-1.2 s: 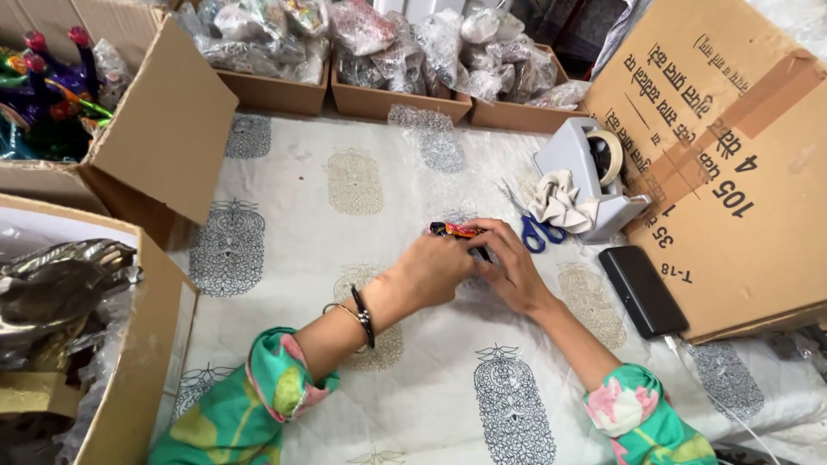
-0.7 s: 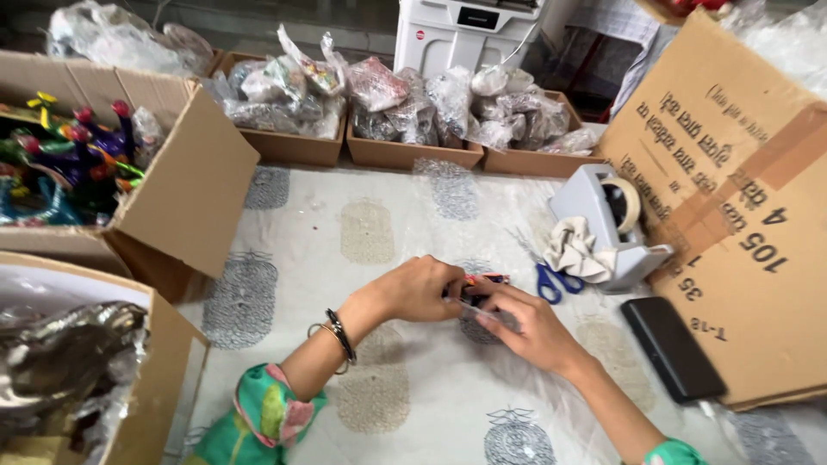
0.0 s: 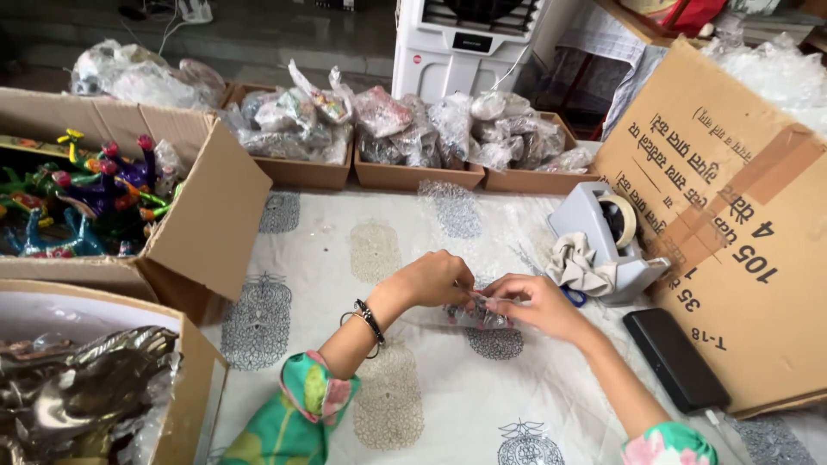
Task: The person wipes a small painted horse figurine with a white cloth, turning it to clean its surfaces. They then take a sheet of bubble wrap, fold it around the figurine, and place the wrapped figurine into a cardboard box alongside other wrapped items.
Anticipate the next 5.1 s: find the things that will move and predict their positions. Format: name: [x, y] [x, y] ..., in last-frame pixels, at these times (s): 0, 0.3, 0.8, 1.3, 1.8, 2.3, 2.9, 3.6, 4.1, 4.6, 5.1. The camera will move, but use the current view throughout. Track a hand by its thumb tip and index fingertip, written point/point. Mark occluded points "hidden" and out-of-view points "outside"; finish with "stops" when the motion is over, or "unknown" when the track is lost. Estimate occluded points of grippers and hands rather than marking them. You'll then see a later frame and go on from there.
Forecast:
small painted horse figurine: [476, 307] [482, 292] [493, 283] [494, 277] [489, 270] [491, 277] [500, 276] [500, 279] [506, 277] [500, 273] [503, 265]
sheet of bubble wrap: [463, 252] [473, 246] [482, 231] [488, 237] [484, 241] [479, 245] [493, 269] [488, 267] [502, 264] [501, 256] [500, 253]
left hand: [469, 304]/[467, 293] [469, 282]/[462, 277] [492, 283]/[495, 257] [480, 290]/[489, 239] [480, 277]/[477, 240] [472, 289]/[467, 258] [439, 289]/[448, 250] [418, 264]/[426, 234] [492, 287]/[493, 250] [485, 291]/[493, 248] [480, 287]/[487, 241]
right hand: [492, 308]/[490, 308] [490, 284]/[494, 281] [492, 273]/[499, 269] [516, 232]/[516, 222] [502, 273]/[500, 251] [507, 259]/[502, 247] [520, 255]/[515, 249] [521, 261]/[521, 252] [523, 262]/[532, 247] [514, 311]/[506, 246] [526, 285]/[506, 247]

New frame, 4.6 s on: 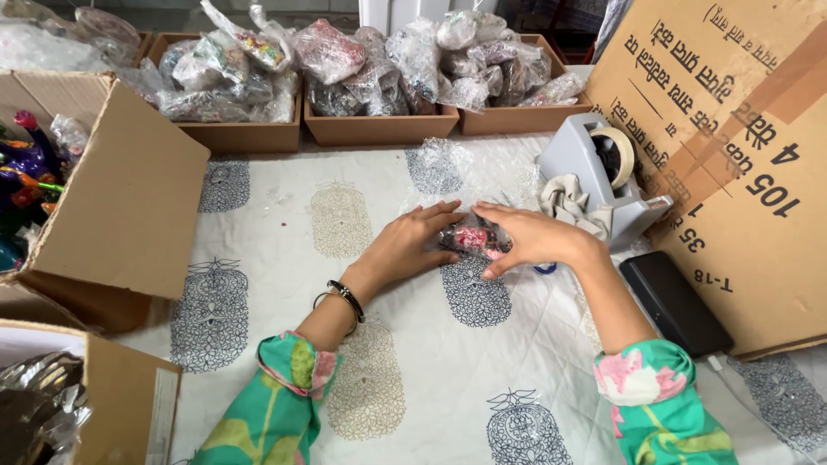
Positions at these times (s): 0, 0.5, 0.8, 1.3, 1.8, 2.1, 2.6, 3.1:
small painted horse figurine: [472, 239] [474, 230] [480, 218] [475, 218] [472, 225] stops
sheet of bubble wrap: [472, 220] [471, 217] [467, 214] [464, 225] [462, 236] [460, 237] [457, 237] [445, 236]
left hand: [455, 263]/[462, 213] [450, 259]/[454, 205] [434, 238]/[434, 210] [424, 232]/[420, 228] [422, 231]/[415, 223] [414, 230]/[407, 218] [395, 208]/[387, 196] [411, 207]/[392, 180]
right hand: [490, 279]/[478, 206] [501, 250]/[477, 208] [502, 230]/[486, 200] [499, 207]/[500, 195] [496, 212]/[499, 211] [492, 215]/[497, 212] [486, 214]/[484, 200] [465, 239]/[455, 207]

